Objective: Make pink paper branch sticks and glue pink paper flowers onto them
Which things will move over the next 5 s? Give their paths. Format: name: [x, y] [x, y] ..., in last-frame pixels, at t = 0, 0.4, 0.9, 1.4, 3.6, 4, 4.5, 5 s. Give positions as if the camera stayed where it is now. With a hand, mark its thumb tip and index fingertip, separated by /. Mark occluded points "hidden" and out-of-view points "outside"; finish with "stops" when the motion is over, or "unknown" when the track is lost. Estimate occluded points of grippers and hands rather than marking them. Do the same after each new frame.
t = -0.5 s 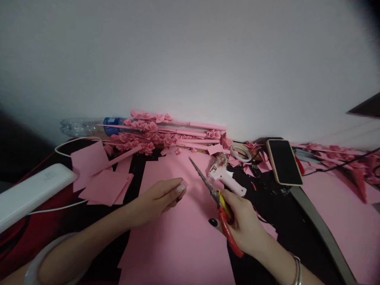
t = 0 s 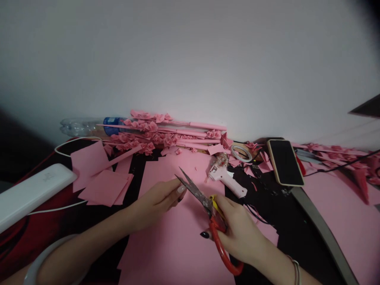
scissors with red and yellow handles: [211, 209] [210, 209] [211, 210] [211, 211] [234, 198] [234, 195] [224, 201] [212, 211]
rolled pink paper stick: [183, 184] [183, 184] [183, 184] [183, 185] [194, 172] [194, 171] [188, 178] [184, 192]
left hand: [186, 186]/[179, 202] [185, 188]/[181, 201] [185, 188]/[178, 203] [185, 189]/[178, 204] [182, 177]/[174, 175] [180, 177]/[173, 173] [177, 176]/[179, 173] [179, 191]/[185, 200]
right hand: [211, 225]/[217, 219] [207, 226]/[217, 219] [209, 227]/[219, 221] [208, 228]/[221, 224] [221, 207]/[228, 196] [230, 206]/[235, 201] [226, 208]/[232, 207] [217, 220]/[221, 216]

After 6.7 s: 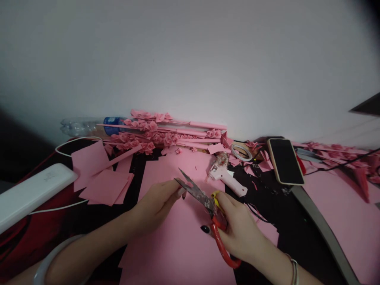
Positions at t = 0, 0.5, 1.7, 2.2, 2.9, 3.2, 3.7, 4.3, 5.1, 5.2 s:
scissors with red and yellow handles: [211, 207] [213, 206] [212, 211] [219, 201] [211, 207] stops
right hand: [212, 222]/[216, 213] [213, 221]/[216, 212] [202, 222]/[221, 223] [208, 219]/[217, 204] [211, 221]/[219, 215] [212, 221]/[218, 216] [210, 222]/[218, 216] [209, 222]/[220, 217] [212, 222]/[225, 221] [212, 221]/[225, 221]

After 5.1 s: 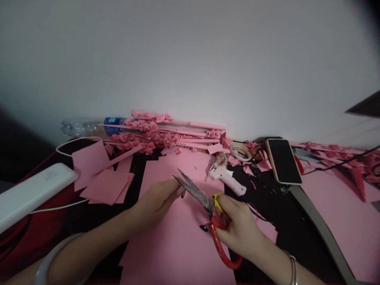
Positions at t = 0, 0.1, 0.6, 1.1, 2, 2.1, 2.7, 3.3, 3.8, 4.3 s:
scissors with red and yellow handles: [211, 207] [211, 207] [214, 208] [262, 162] [263, 173] stops
rolled pink paper stick: [182, 186] [182, 186] [183, 185] [182, 179] [186, 187] [186, 188] [186, 188] [187, 183] [186, 182] [191, 189]
white hot glue gun: [224, 175] [224, 175] [224, 175] [224, 175] [224, 175] [224, 175] [224, 175] [223, 174] [227, 173] [233, 179]
left hand: [181, 187]/[180, 198] [181, 187]/[180, 198] [182, 187]/[179, 199] [180, 180]/[187, 175] unknown
right hand: [211, 221]/[224, 219] [212, 220]/[224, 219] [213, 213]/[225, 217] [256, 172]/[263, 178] [249, 169]/[243, 173] [245, 170]/[240, 174] [242, 173]/[236, 177] [228, 180]/[232, 169] [234, 180]/[230, 168] [228, 187]/[228, 175]

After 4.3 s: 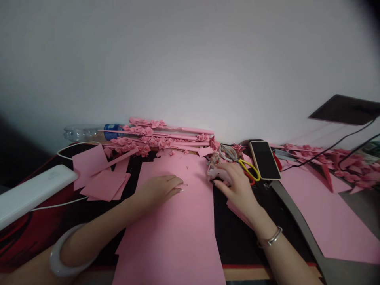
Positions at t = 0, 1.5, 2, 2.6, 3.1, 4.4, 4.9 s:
rolled pink paper stick: [183, 185] [190, 196] [189, 201] [190, 198] [193, 198] [194, 197] [188, 182]
left hand: [180, 187]/[181, 186] [187, 197]/[186, 200] [186, 197]/[178, 209] [186, 195]/[185, 200] [188, 199]/[190, 199] [188, 199]/[190, 202] [167, 168]/[167, 175]
right hand: [214, 180]/[214, 170] [197, 196]/[207, 211] [193, 201]/[201, 214] [197, 195]/[203, 213] [197, 193]/[203, 213] [196, 189]/[201, 210] [206, 184]/[207, 202]

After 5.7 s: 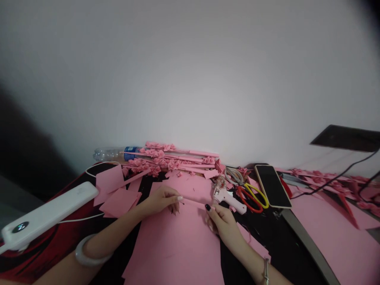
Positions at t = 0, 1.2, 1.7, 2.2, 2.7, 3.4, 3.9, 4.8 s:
rolled pink paper stick: [194, 203] [200, 198] [203, 189] [193, 191] [199, 184] [194, 191] [194, 189] [193, 185]
rolled pink paper stick: [132, 179] [141, 174] [159, 171] [182, 184] [194, 187] [193, 192] [193, 191] [192, 186]
left hand: [185, 198]/[180, 207] [149, 171]/[145, 170] [166, 165]/[171, 171] [186, 175]/[189, 182] [200, 191]/[197, 200] [197, 203]/[191, 208] [201, 199]/[190, 211] [199, 188]/[190, 201]
right hand: [206, 205]/[209, 223] [219, 202]/[217, 221] [219, 203]/[210, 196] [199, 210]/[189, 196] [195, 188]/[201, 196] [194, 189]/[194, 196] [190, 187]/[196, 194] [253, 195]/[249, 191]

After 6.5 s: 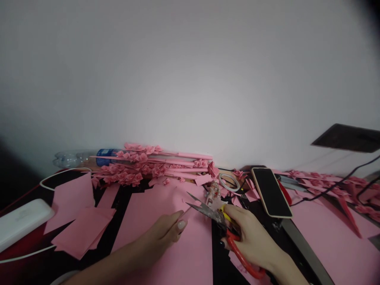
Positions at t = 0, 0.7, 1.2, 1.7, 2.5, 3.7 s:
scissors with red and yellow handles: [224, 222] [225, 228] [222, 223] [225, 215] [239, 190] [243, 202]
rolled pink paper stick: [186, 214] [187, 215] [186, 212] [183, 206] [177, 203] [172, 191]
rolled pink paper stick: [185, 215] [186, 216] [185, 214] [181, 207] [176, 205] [171, 192]
left hand: [185, 221]/[180, 237] [186, 222]/[177, 239] [185, 218]/[176, 235] [183, 213]/[175, 228] [180, 203]/[184, 221] [172, 194]/[171, 209]
right hand: [224, 238]/[235, 228] [224, 244]/[236, 236] [219, 235]/[236, 235] [225, 225]/[229, 220] [242, 196]/[243, 190] [203, 233]/[193, 230]

